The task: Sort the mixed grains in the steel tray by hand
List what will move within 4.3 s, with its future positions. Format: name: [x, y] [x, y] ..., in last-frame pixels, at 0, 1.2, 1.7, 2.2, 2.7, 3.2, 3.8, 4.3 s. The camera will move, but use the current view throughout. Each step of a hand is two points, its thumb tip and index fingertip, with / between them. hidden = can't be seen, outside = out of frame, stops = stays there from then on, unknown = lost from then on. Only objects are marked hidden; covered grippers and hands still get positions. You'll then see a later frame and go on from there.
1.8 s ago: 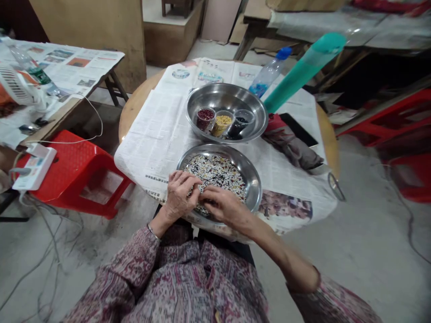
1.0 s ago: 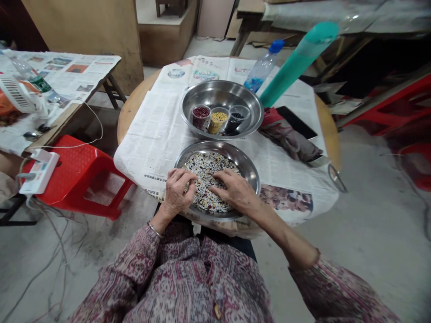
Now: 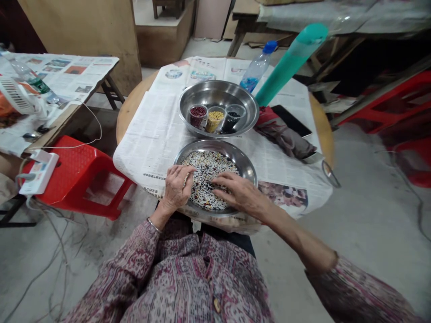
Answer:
right hand: [213, 190]/[208, 185] [191, 184]/[187, 187] [215, 177]/[210, 177] [218, 176]/[214, 177] [217, 178]/[210, 177] [188, 192]/[183, 184] [232, 194]/[236, 202] [203, 164]/[202, 159]

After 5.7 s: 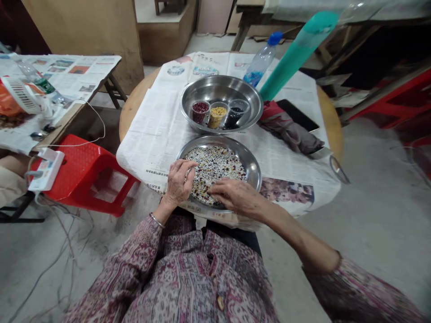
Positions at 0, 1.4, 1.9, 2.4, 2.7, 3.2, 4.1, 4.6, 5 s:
left hand: [193, 169]/[198, 166] [193, 168]/[198, 166] [197, 171]/[203, 163] [210, 170]/[215, 165] [211, 178]/[217, 171] [204, 193]/[210, 196] [234, 177]/[240, 163] [201, 172]/[203, 176] [208, 170]/[216, 165]
right hand: [213, 194]/[210, 199] [201, 169]/[198, 160] [229, 172]/[219, 164] [222, 170]/[216, 165] [225, 177]/[216, 174] [223, 186]/[218, 182] [249, 167]/[238, 158] [233, 171]/[228, 164] [219, 172]/[215, 165]

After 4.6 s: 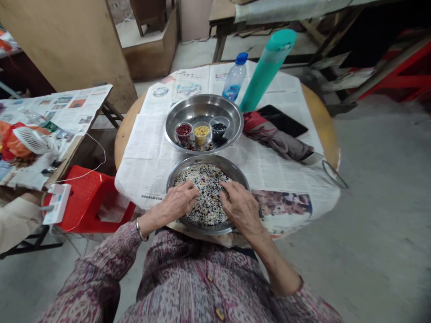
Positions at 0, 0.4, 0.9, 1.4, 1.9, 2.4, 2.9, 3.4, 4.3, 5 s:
left hand: [193, 195]/[196, 198] [201, 191]/[208, 184] [198, 215]/[203, 217] [209, 196]/[216, 183] [196, 205]/[195, 193] [215, 191]/[220, 191] [205, 197]/[210, 198] [195, 180]/[203, 180] [184, 195]/[191, 197] [181, 198]/[190, 193]
right hand: [222, 191]/[218, 183] [212, 191]/[207, 184] [220, 205]/[213, 201] [230, 199]/[220, 191] [228, 200]/[218, 192] [234, 199]/[223, 190] [231, 196]/[224, 189] [234, 198]/[225, 187] [225, 198]/[219, 188] [192, 211]/[190, 208]

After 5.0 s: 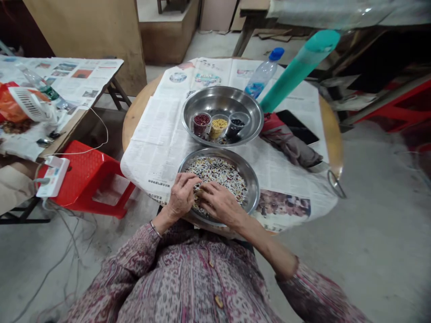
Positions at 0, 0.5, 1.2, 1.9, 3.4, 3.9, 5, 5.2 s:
left hand: [192, 185]/[202, 181] [191, 191]/[195, 194] [190, 192]/[193, 195] [188, 190]/[193, 191] [189, 188]/[196, 185] [196, 188]/[202, 175] [213, 211]/[221, 216] [219, 203]/[226, 203]
right hand: [199, 200]/[196, 197] [210, 209]/[207, 210] [206, 189]/[201, 192] [209, 179]/[209, 166] [203, 205]/[197, 207] [228, 185]/[227, 174] [237, 194]/[226, 188] [239, 191]/[228, 185]

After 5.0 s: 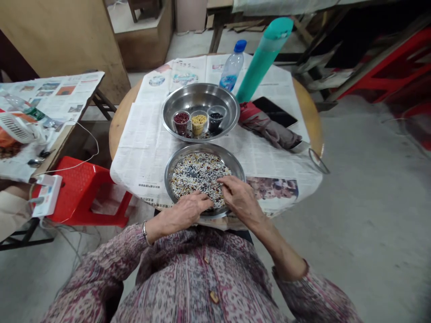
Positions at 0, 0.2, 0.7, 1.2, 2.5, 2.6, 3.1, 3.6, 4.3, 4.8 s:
left hand: [203, 207]/[211, 210] [209, 197]/[216, 197] [179, 174]/[186, 177] [211, 188]/[216, 189] [217, 203]/[221, 200] [218, 195]/[224, 191] [188, 179]/[194, 181] [184, 185]/[190, 184] [180, 187]/[185, 182] [182, 188]/[185, 181]
right hand: [224, 186]/[214, 182] [226, 183]/[215, 179] [227, 183]/[216, 177] [230, 181]/[219, 175] [234, 182]/[222, 172] [235, 182]/[223, 172] [225, 183]/[215, 178] [199, 184]/[195, 180] [192, 183]/[187, 178] [210, 174]/[204, 171]

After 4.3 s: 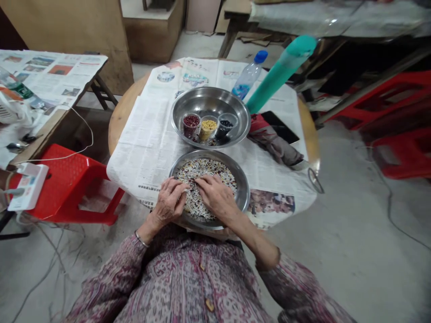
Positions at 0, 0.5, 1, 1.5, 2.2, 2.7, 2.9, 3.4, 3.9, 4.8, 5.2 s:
left hand: [184, 193]/[190, 188] [186, 194]/[189, 187] [188, 197]/[189, 191] [187, 194]/[190, 192] [187, 193]/[191, 184] [201, 196]/[205, 193] [214, 206]/[217, 206] [199, 192]/[198, 180] [215, 192]/[217, 174] [201, 191]/[204, 194] [198, 202]/[203, 206]
right hand: [195, 190]/[190, 184] [214, 182]/[208, 178] [196, 205]/[192, 202] [218, 182]/[214, 178] [216, 184]/[210, 182] [228, 194]/[223, 190] [232, 196]/[229, 190] [234, 198]/[231, 191] [235, 200]/[232, 192] [213, 194]/[207, 194] [217, 204]/[213, 205]

